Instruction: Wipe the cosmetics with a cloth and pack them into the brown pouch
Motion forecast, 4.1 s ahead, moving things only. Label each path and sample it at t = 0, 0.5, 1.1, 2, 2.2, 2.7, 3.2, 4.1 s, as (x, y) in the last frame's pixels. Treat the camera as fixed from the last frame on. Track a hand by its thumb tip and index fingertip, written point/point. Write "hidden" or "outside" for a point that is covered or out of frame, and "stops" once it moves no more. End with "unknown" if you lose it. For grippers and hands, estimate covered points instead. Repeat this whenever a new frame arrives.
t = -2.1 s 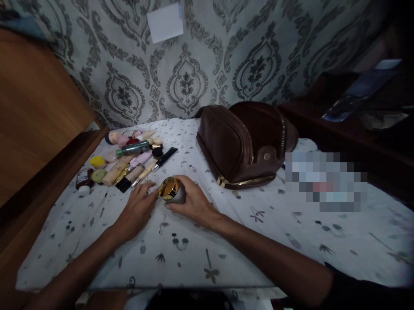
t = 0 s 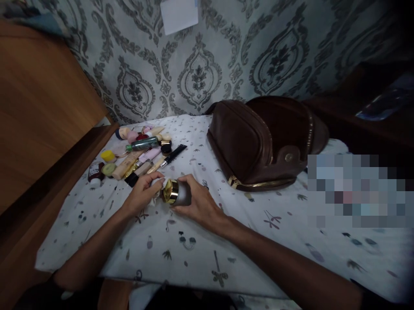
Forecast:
frosted cosmetic jar with gold lid: (177, 193) (177, 189) (181, 184) (183, 180) (184, 179) (184, 185) (176, 195) (181, 184)
small white cloth: (158, 187) (160, 184) (161, 184) (166, 186) (167, 187) (172, 193) (159, 180) (167, 182)
left hand: (167, 179)/(165, 185) (167, 181)/(168, 183) (167, 184)/(166, 182) (170, 187)/(170, 185) (170, 190)/(173, 186) (173, 195)/(179, 189) (165, 179)/(167, 177) (165, 185)/(175, 181)
right hand: (173, 207)/(176, 184) (173, 205)/(179, 182) (174, 196)/(185, 178) (177, 188)/(187, 176) (177, 189)/(187, 176) (178, 195)/(183, 177) (175, 207)/(169, 184) (175, 198)/(183, 176)

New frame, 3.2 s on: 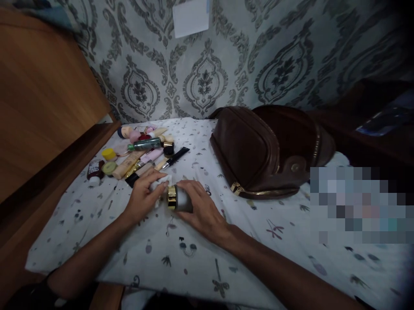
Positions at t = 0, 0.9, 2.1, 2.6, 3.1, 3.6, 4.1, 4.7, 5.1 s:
frosted cosmetic jar with gold lid: (179, 198) (184, 187) (185, 187) (185, 187) (182, 194) (187, 186) (190, 183) (183, 195) (179, 197)
small white cloth: (162, 183) (170, 185) (165, 188) (173, 192) (172, 187) (167, 184) (173, 188) (172, 191) (164, 187)
left hand: (168, 182)/(171, 179) (169, 187)/(179, 184) (169, 188)/(170, 191) (171, 194)/(181, 190) (168, 188)/(178, 182) (169, 185)/(175, 183) (171, 193)/(180, 185) (171, 195)/(181, 189) (167, 180)/(169, 189)
right hand: (176, 210)/(172, 187) (177, 201)/(186, 179) (178, 198)/(186, 179) (178, 199)/(186, 179) (179, 206)/(179, 181) (179, 199)/(187, 178) (181, 192)/(190, 178) (179, 206)/(178, 181) (176, 210)/(175, 183)

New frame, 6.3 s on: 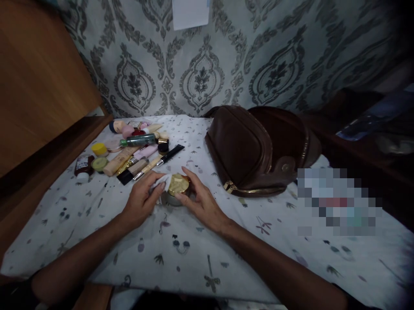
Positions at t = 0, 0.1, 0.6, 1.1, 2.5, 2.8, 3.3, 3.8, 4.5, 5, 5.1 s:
frosted cosmetic jar with gold lid: (177, 189) (178, 190) (179, 188) (181, 185) (179, 188) (183, 185) (184, 186) (184, 186) (181, 182) (178, 179) (177, 178)
small white cloth: (164, 183) (167, 185) (170, 184) (175, 186) (166, 189) (168, 189) (167, 190) (171, 191) (168, 184) (165, 182) (163, 183)
left hand: (165, 184)/(170, 181) (167, 186)/(172, 182) (168, 187)/(175, 179) (166, 190)/(180, 182) (164, 187)/(175, 185) (164, 189)/(176, 189) (165, 189)/(176, 187) (168, 192)/(180, 191) (164, 184)/(177, 185) (162, 182)/(173, 185) (160, 182)/(171, 186)
right hand: (176, 193)/(180, 167) (175, 195)/(178, 168) (176, 189)/(180, 176) (183, 180)/(182, 173) (180, 183)/(180, 165) (187, 176)/(179, 165) (184, 181)/(177, 170) (181, 183)/(180, 173) (183, 177)/(178, 165) (176, 167)/(172, 164) (177, 165)/(170, 164)

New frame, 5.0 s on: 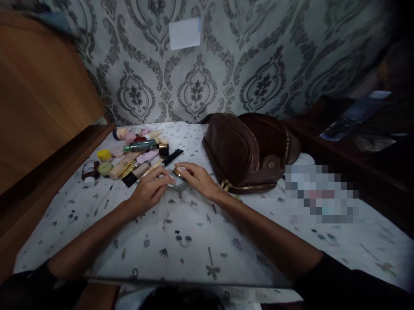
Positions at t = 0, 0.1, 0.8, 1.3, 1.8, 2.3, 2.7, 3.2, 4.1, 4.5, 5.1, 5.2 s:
left hand: (165, 182)/(175, 184) (163, 182)/(173, 185) (167, 182)/(177, 183) (165, 182)/(175, 182) (168, 185)/(177, 187) (163, 180)/(170, 181) (169, 187)/(179, 188) (162, 184)/(170, 186) (164, 182)/(173, 182) (166, 179)/(173, 178) (166, 183)/(172, 180) (165, 181)/(170, 177)
right hand: (177, 168)/(173, 167) (177, 167)/(171, 166) (175, 170)/(170, 165) (175, 170)/(174, 173) (176, 168)/(173, 172) (177, 171)/(169, 168) (177, 168)/(179, 173) (180, 174)/(174, 162) (177, 168)/(177, 173) (176, 181)/(169, 167) (175, 174)/(177, 174) (174, 178)/(173, 173)

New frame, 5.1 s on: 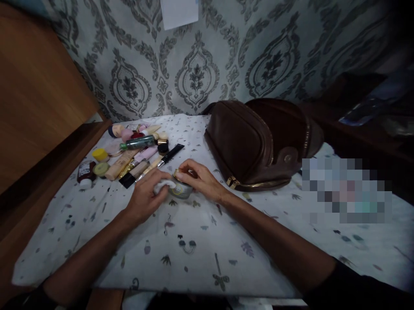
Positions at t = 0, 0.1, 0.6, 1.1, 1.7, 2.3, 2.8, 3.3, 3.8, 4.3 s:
frosted cosmetic jar with gold lid: (182, 184) (181, 185) (179, 180) (177, 183) (185, 183) (184, 184) (182, 185) (182, 181) (180, 176) (182, 173)
small white cloth: (165, 184) (163, 183) (175, 190) (161, 181) (171, 192) (173, 188) (173, 191) (176, 190) (171, 185) (178, 193)
left hand: (165, 184)/(172, 180) (164, 182)/(169, 177) (170, 190)/(179, 189) (162, 180)/(166, 176) (168, 190)/(178, 191) (174, 192)/(183, 192) (173, 187)/(181, 185) (175, 187)/(183, 185) (173, 186)/(176, 181) (175, 191)/(184, 190)
right hand: (174, 174)/(177, 173) (174, 179)/(172, 173) (172, 170)/(177, 176) (174, 177)/(170, 169) (177, 168)/(181, 178) (177, 169)/(177, 178) (177, 172)/(179, 177) (179, 169)/(179, 174) (177, 172)/(182, 170) (189, 159)/(185, 176)

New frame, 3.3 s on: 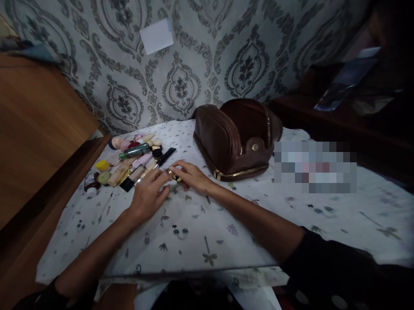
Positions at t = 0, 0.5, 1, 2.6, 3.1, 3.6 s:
frosted cosmetic jar with gold lid: (173, 178) (172, 174) (171, 170) (168, 178) (168, 185) (176, 178)
small white cloth: (167, 185) (164, 182) (167, 187) (156, 197) (166, 181) hidden
left hand: (166, 183)/(173, 180) (165, 183)/(168, 179) (165, 185)/(172, 184) (158, 170)/(162, 175) (164, 176)/(167, 166) (148, 175)/(147, 167)
right hand: (169, 168)/(171, 173) (168, 171)/(173, 169) (177, 159)/(175, 173) (162, 192)/(164, 164) (164, 198)/(165, 178) (170, 193)/(186, 180)

